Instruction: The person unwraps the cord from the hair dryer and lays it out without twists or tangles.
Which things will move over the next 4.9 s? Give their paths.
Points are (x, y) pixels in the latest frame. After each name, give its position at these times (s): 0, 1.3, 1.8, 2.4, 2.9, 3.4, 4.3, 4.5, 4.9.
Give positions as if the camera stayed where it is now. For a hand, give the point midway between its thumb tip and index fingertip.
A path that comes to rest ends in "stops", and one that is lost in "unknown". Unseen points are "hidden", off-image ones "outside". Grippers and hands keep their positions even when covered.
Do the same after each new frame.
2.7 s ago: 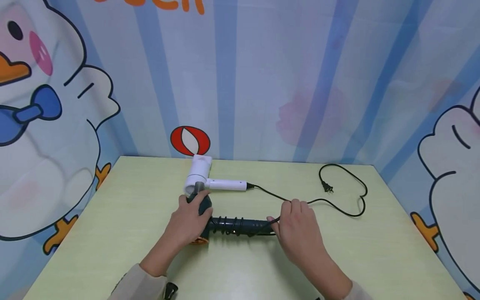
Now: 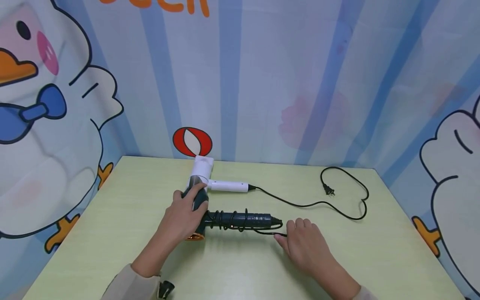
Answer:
right hand: (281, 231) (286, 209) (289, 202) (295, 197) (296, 200) (296, 204) (289, 221) (288, 225) (294, 228)

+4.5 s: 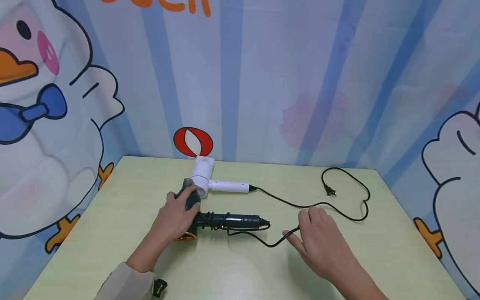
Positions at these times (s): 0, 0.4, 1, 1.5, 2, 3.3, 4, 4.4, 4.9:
right hand: (290, 226) (295, 229) (310, 229) (313, 232) (314, 239) (322, 235) (297, 217) (280, 213) (276, 218)

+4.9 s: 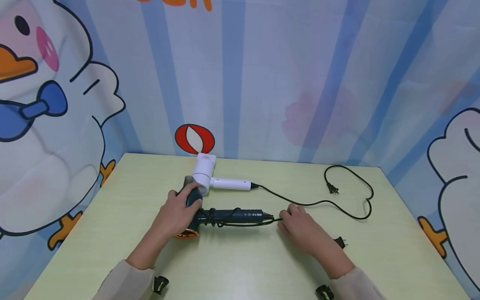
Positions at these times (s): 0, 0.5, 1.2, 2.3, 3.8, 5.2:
right hand: (277, 216) (278, 216) (278, 218) (283, 207) (284, 204) (277, 222)

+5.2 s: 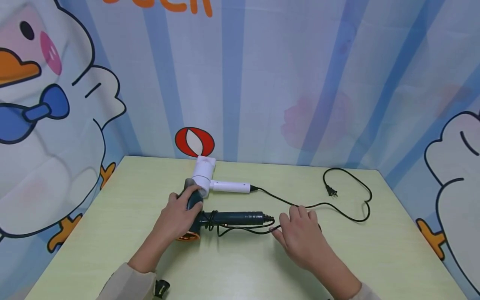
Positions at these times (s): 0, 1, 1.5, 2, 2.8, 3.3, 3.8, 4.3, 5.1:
right hand: (276, 224) (278, 231) (283, 229) (284, 225) (289, 214) (290, 208) (291, 205) (291, 206) (295, 212)

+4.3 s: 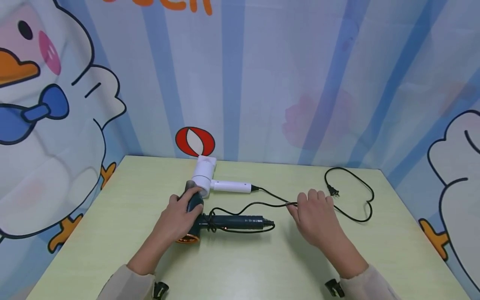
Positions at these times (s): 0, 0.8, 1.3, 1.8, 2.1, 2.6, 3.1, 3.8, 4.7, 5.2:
right hand: (292, 206) (296, 212) (299, 215) (300, 219) (301, 219) (303, 221) (303, 221) (312, 221) (337, 246) (344, 253)

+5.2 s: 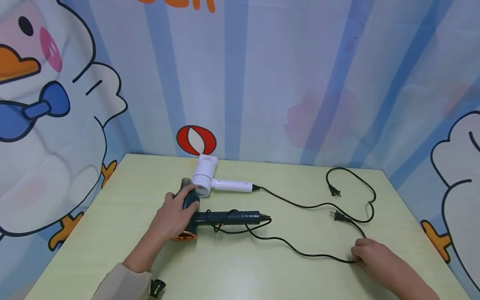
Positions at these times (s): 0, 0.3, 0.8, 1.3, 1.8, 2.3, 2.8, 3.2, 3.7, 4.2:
right hand: (345, 254) (345, 255) (333, 243) (313, 215) (301, 210) (279, 215) (273, 235) (277, 231) stops

